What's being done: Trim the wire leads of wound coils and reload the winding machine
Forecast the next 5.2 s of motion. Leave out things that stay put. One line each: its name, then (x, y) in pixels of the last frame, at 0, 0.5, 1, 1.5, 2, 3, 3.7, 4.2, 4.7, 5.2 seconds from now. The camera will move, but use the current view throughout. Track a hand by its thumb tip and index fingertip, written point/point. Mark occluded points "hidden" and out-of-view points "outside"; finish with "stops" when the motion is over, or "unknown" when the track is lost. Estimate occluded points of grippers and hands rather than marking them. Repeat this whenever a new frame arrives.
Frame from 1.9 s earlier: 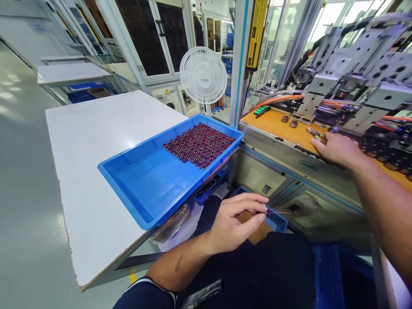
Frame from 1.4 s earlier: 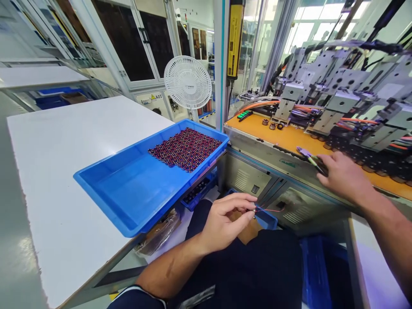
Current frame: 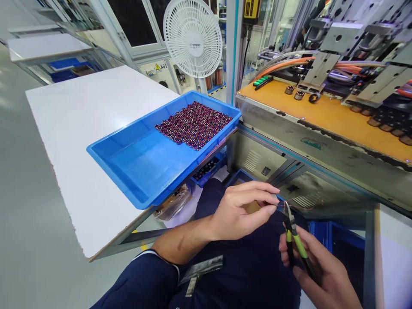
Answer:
green and black wire cutters: (294, 239) (295, 233) (297, 238) (299, 243) (298, 240) (328, 109) (325, 108) stops
small wound coil: (277, 203) (279, 203) (277, 206) (275, 209) (273, 206) (238, 180) (175, 145) hidden hidden hidden
small black ring part: (313, 99) (313, 99) (313, 99) (313, 99) (313, 99) (313, 99) (313, 99) (313, 99) outside hidden
left hand: (276, 209)/(282, 206) (278, 211)/(281, 208) (277, 218)/(274, 205) (276, 219)/(276, 210) (272, 216)/(274, 205) (241, 180)/(243, 175) (180, 143)/(178, 143) (186, 140)/(181, 137) (183, 137)/(178, 133) (273, 93)/(275, 80)

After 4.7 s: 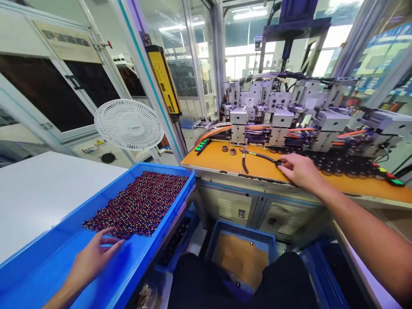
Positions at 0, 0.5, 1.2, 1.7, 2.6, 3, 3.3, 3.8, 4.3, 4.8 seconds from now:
small wound coil: (225, 149) (225, 149) (214, 152) (218, 181) outside outside outside outside outside outside
left hand: (122, 235)/(115, 231) (209, 161)/(208, 150) (220, 151)/(215, 145) (223, 188)/(212, 168) outside/(234, 287) outside/(239, 294) outside/(244, 302) outside outside outside
right hand: (279, 166)/(277, 163) (298, 165)/(301, 161) (304, 167)/(302, 164) (309, 176)/(306, 175) outside outside outside outside outside outside

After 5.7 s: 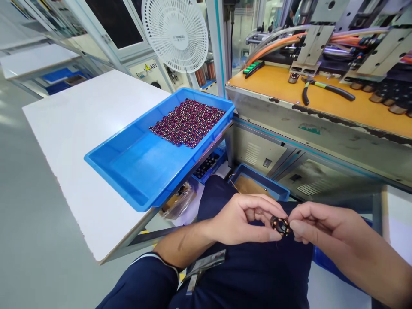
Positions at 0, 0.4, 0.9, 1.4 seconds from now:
left hand: (283, 245)/(287, 224) (283, 247)/(288, 219) (284, 271)/(298, 221) (284, 270)/(290, 229)
right hand: (286, 224)/(292, 235) (293, 229)/(294, 241) (296, 236)/(297, 251) (307, 242)/(305, 235)

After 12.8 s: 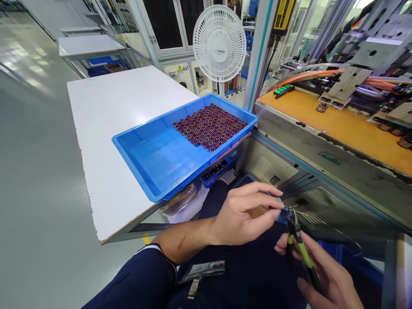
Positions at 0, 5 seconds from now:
green and black wire cutters: (298, 243) (348, 122)
left hand: (281, 211)/(285, 210) (203, 141)/(200, 139)
right hand: (301, 276)/(297, 233) (340, 125)/(349, 127)

